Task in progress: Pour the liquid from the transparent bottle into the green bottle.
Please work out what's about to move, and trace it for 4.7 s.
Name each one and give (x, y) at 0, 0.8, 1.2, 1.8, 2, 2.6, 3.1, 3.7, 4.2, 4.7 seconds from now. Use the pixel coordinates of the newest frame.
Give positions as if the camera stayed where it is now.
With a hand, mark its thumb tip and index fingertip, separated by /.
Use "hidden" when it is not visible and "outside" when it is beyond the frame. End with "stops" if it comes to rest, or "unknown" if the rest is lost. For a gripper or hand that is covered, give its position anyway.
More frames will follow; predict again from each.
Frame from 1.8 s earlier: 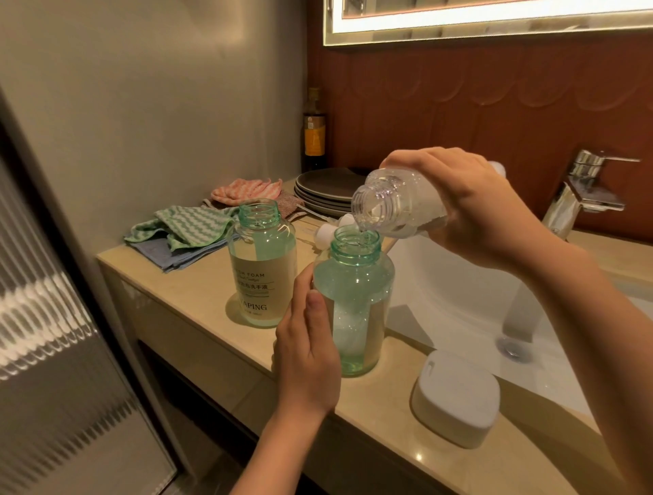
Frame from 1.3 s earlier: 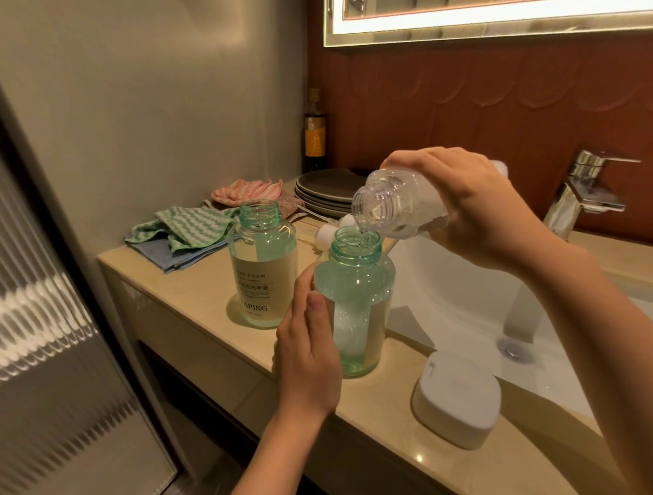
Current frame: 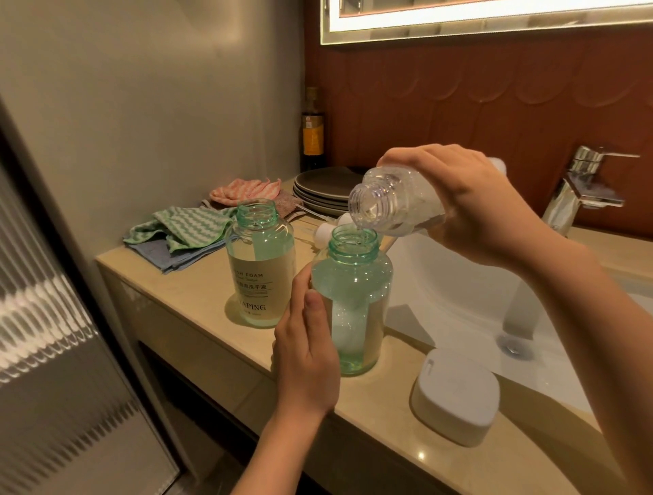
transparent plastic bottle: (414, 197) (415, 197) (416, 196) (415, 196) (414, 196) (415, 196) (416, 196) (415, 197) (413, 210) (427, 237)
left hand: (312, 289)/(327, 254) (316, 290)/(323, 255) (314, 290)/(326, 254) (309, 289)/(322, 255) (308, 290)/(321, 257) (310, 289)/(324, 258) (311, 289)/(323, 256) (310, 290)/(323, 256) (315, 290)/(325, 254) (411, 322)/(332, 239)
right hand: (414, 221)/(381, 159) (414, 220)/(381, 157) (416, 221)/(383, 156) (414, 220)/(380, 157) (413, 218)/(380, 157) (413, 219)/(383, 157) (413, 221)/(382, 157) (412, 222)/(381, 157) (419, 255)/(377, 173) (410, 272)/(395, 174)

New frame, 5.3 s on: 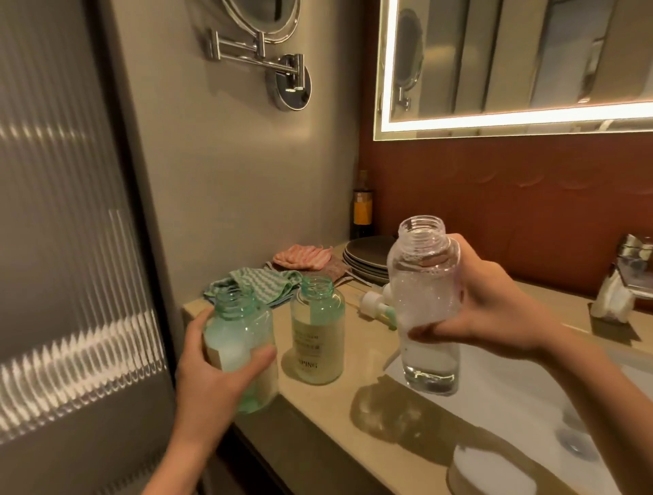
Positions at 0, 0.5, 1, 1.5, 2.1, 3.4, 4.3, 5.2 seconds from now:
transparent plastic bottle: (426, 306) (415, 315) (417, 316) (422, 312) (430, 311) (463, 283) (452, 289) (451, 287)
green bottle with label: (243, 352) (262, 307) (273, 305) stops
green bottle with label: (318, 333) (318, 333) (318, 333) (318, 333) (335, 352) (399, 372) (401, 378) (400, 379)
left hand: (285, 356)/(227, 299) (288, 293)/(242, 268) (271, 297)/(248, 272) (317, 309)/(296, 267) (367, 386)/(301, 310) (444, 412)/(393, 340) (449, 427)/(398, 345) (446, 425)/(397, 351)
right hand: (405, 338)/(407, 249) (400, 351)/(394, 266) (403, 351)/(395, 267) (408, 347)/(402, 262) (416, 346)/(410, 261) (457, 326)/(438, 251) (455, 308)/(420, 253) (459, 301)/(420, 254)

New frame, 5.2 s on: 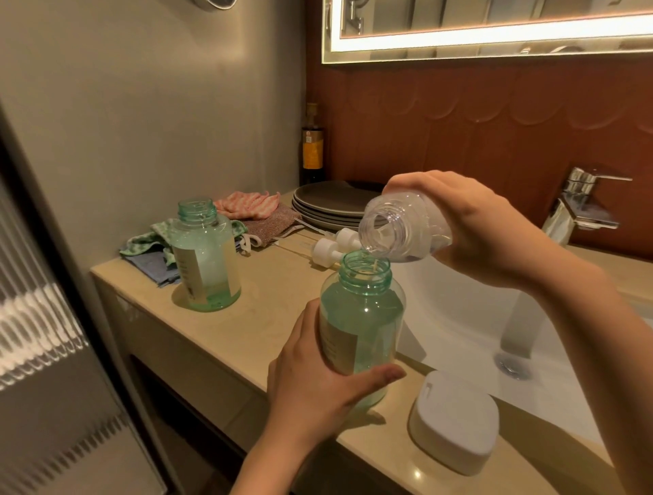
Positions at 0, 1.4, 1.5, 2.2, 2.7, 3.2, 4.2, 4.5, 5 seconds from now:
left hand: (414, 380)/(355, 300) (416, 378)/(348, 291) (417, 380)/(350, 295) (417, 378)/(353, 297) (416, 379)/(349, 296) (410, 384)/(355, 302) (351, 345)/(360, 306) stops

